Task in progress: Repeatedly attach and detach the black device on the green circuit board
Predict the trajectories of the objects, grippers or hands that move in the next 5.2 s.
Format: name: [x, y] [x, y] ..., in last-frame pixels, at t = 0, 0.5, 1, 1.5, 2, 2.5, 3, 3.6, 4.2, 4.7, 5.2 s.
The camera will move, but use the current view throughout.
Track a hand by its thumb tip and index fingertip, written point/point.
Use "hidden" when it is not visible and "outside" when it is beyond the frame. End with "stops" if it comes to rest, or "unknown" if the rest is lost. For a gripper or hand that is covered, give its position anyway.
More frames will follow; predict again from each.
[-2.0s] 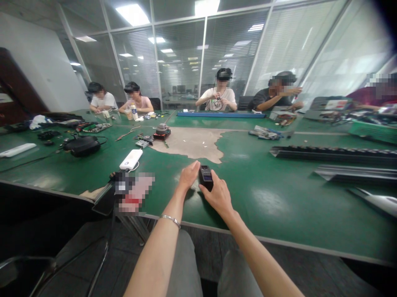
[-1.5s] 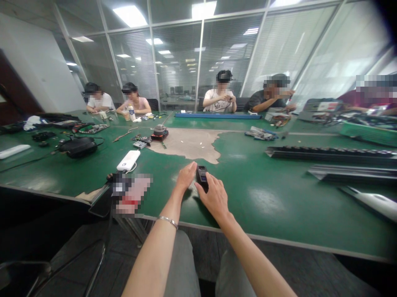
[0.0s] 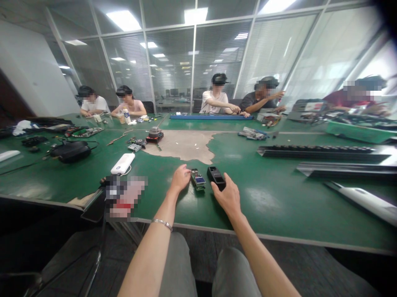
black rectangular device casing: [216, 177] [215, 178] [216, 178] [204, 171] [196, 174] [195, 178] [197, 180] [195, 180] [194, 179] [213, 172] [214, 176]
left hand: [190, 173]/[192, 172] [190, 173]/[193, 171] [190, 172]/[193, 171] [187, 172]/[190, 167] [183, 169]/[187, 165] [182, 167]/[186, 163] [181, 167]/[187, 164] [183, 164]/[188, 165] stops
right hand: [215, 183]/[225, 173] [215, 183]/[223, 174] [216, 182]/[222, 174] [205, 174]/[210, 166] [195, 177]/[203, 167] [195, 180]/[203, 169] [194, 186]/[208, 173] [189, 183]/[204, 169] [192, 183]/[202, 171] [210, 175]/[220, 166] [211, 181]/[221, 171]

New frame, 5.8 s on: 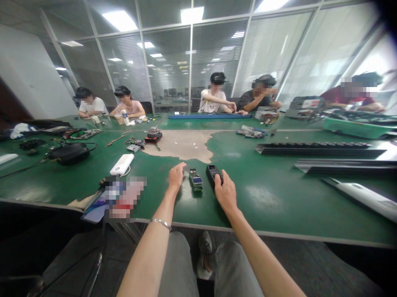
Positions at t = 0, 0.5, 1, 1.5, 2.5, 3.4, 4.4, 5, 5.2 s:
black rectangular device casing: [214, 177] [214, 176] [206, 172] [193, 174] [195, 179] [196, 181] [216, 177] stops
right hand: [217, 177]/[222, 171] [212, 181]/[221, 172] [205, 176]/[213, 167] [192, 178]/[202, 168] [192, 187]/[206, 174] [193, 186]/[200, 180] [215, 181]/[221, 176] [213, 184]/[227, 176] [213, 184]/[227, 176]

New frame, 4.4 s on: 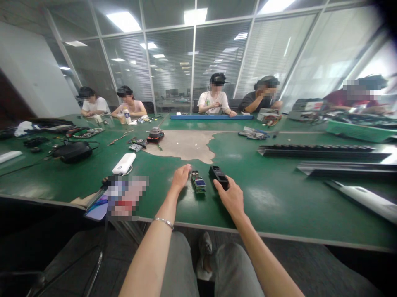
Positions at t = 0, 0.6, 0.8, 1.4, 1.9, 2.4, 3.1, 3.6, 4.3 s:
black rectangular device casing: [218, 177] [219, 180] [219, 180] [215, 177] [200, 174] [199, 178] [197, 182] [195, 182] [197, 177]
right hand: [217, 182]/[223, 177] [215, 185]/[229, 177] [215, 185]/[229, 176] [214, 184]/[220, 176] [200, 178]/[207, 171] [197, 182]/[207, 174] [195, 190]/[205, 178] [192, 188]/[202, 179] [195, 182]/[201, 176]

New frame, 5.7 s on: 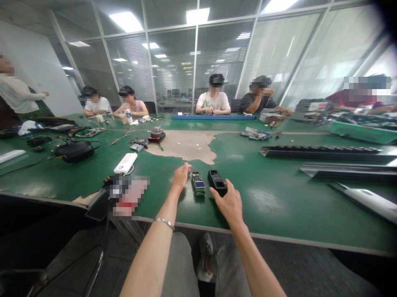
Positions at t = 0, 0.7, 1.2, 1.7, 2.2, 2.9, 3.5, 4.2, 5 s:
black rectangular device casing: [217, 182] [207, 176] [197, 176] [196, 182] [199, 178] [200, 179] [211, 172] [215, 179] [215, 178]
left hand: [186, 164]/[192, 167] [184, 168]/[187, 164] [183, 172]/[190, 168] [185, 170]/[190, 165] [188, 168]/[192, 164] stops
right hand: [213, 188]/[227, 179] [208, 182]/[214, 175] [195, 180]/[205, 173] [194, 189]/[203, 176] [195, 184]/[210, 171] [198, 185]/[203, 180] [212, 179]/[217, 173] [215, 185]/[222, 177] [216, 183]/[225, 172]

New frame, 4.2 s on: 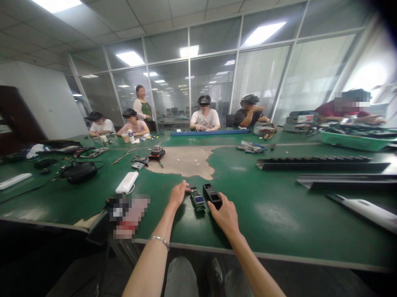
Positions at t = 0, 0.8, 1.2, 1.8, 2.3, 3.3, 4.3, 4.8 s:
black rectangular device casing: [212, 196] [211, 195] [211, 195] [211, 195] [209, 194] [194, 190] [196, 199] [197, 200]

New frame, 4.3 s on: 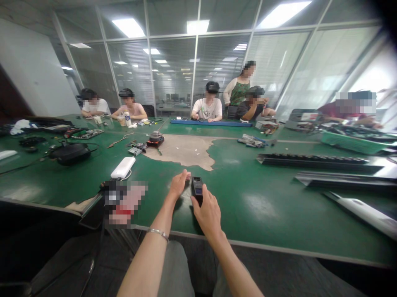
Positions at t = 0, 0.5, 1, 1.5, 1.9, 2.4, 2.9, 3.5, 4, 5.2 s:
black rectangular device casing: [197, 189] [199, 189] [201, 182] [213, 187] [212, 188] [213, 190] [215, 187] [198, 182] [198, 190] [197, 189]
right hand: [195, 197]/[205, 184] [196, 195]/[202, 189] [201, 187]/[206, 179] [213, 192]/[218, 186] [210, 195]/[219, 186] [211, 195]/[221, 187] [213, 191]/[220, 186] [197, 186]/[206, 182] [197, 196]/[206, 187] [195, 195]/[202, 188]

